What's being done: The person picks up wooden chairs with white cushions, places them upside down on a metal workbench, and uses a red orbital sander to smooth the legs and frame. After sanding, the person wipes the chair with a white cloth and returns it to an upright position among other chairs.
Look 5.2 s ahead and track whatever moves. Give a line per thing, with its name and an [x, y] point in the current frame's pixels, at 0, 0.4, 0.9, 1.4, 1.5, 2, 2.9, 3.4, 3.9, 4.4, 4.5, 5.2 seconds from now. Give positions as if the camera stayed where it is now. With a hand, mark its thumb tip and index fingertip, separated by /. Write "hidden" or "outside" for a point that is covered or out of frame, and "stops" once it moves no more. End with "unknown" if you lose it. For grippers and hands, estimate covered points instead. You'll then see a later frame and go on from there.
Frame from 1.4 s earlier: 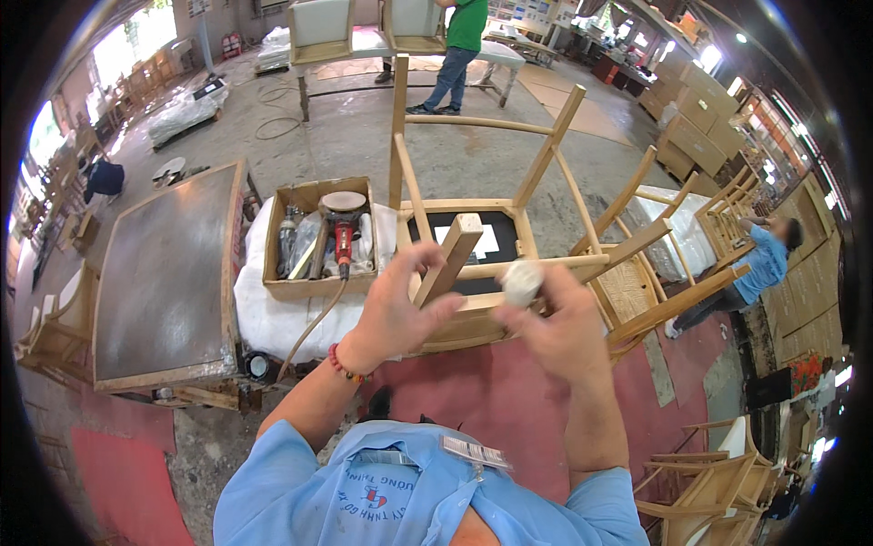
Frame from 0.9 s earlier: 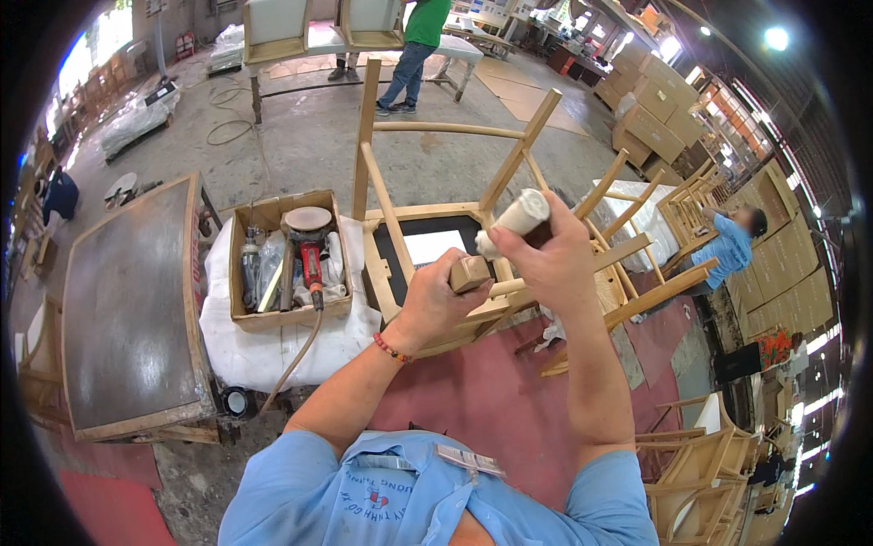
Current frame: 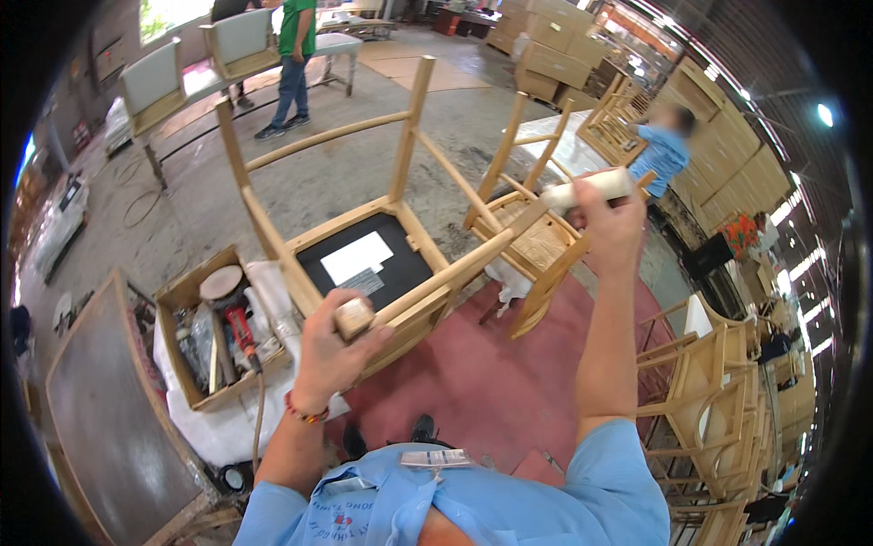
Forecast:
small white cylindrical bottle: [588, 190] [575, 168] [574, 167] [584, 134] [550, 103] [432, 43] [426, 46] [229, 67] [212, 80] [208, 96] [201, 127] [175, 488]
left hand: [386, 325]/[366, 303] [359, 315]/[340, 311] [360, 324]/[337, 318] [379, 332]/[351, 323] [381, 334]/[353, 327] [387, 356]/[359, 334] [385, 342]/[363, 340] [390, 337]/[367, 338] [390, 342]/[369, 332] [363, 312]/[358, 305] [319, 311]/[334, 295] [189, 483]/[188, 485]
right hand: [572, 181]/[580, 179] [570, 158]/[578, 159] [566, 161]/[571, 156] [573, 125]/[577, 128] [542, 95]/[545, 98] [425, 46]/[435, 40] [421, 49]/[428, 41] [229, 74]/[229, 65] [209, 92]/[209, 78] [209, 106]/[201, 89] [208, 142]/[193, 121] [288, 293]/[253, 279]

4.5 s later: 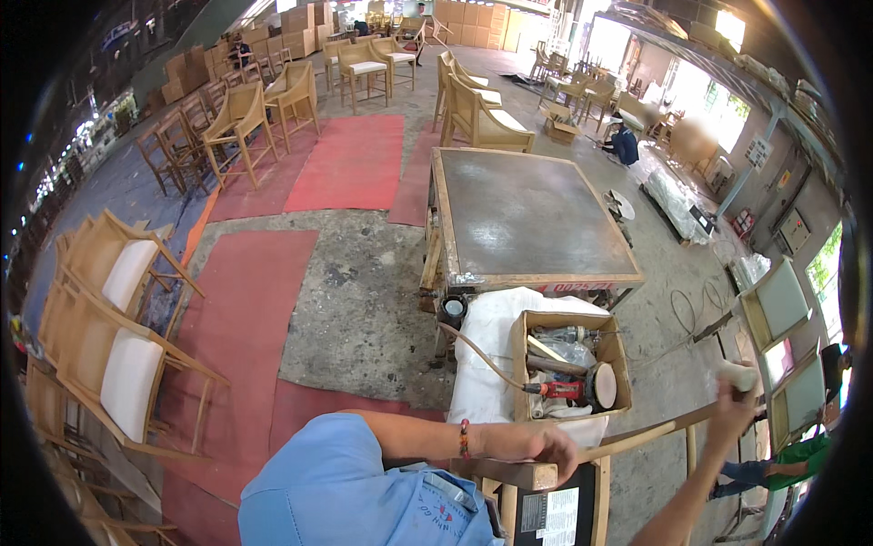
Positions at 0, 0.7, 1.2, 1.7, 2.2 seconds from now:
small white cylindrical bottle: [735, 375] [481, 253] [448, 310] stops
left hand: [561, 458]/[560, 478] [479, 269]/[477, 267] [444, 317]/[438, 311] [450, 320]/[444, 311] [442, 314]/[436, 300]
right hand: [723, 384]/[742, 365] [576, 443]/[602, 416] [581, 480]/[603, 470] [558, 506]/[578, 506] [552, 540]/[570, 537]

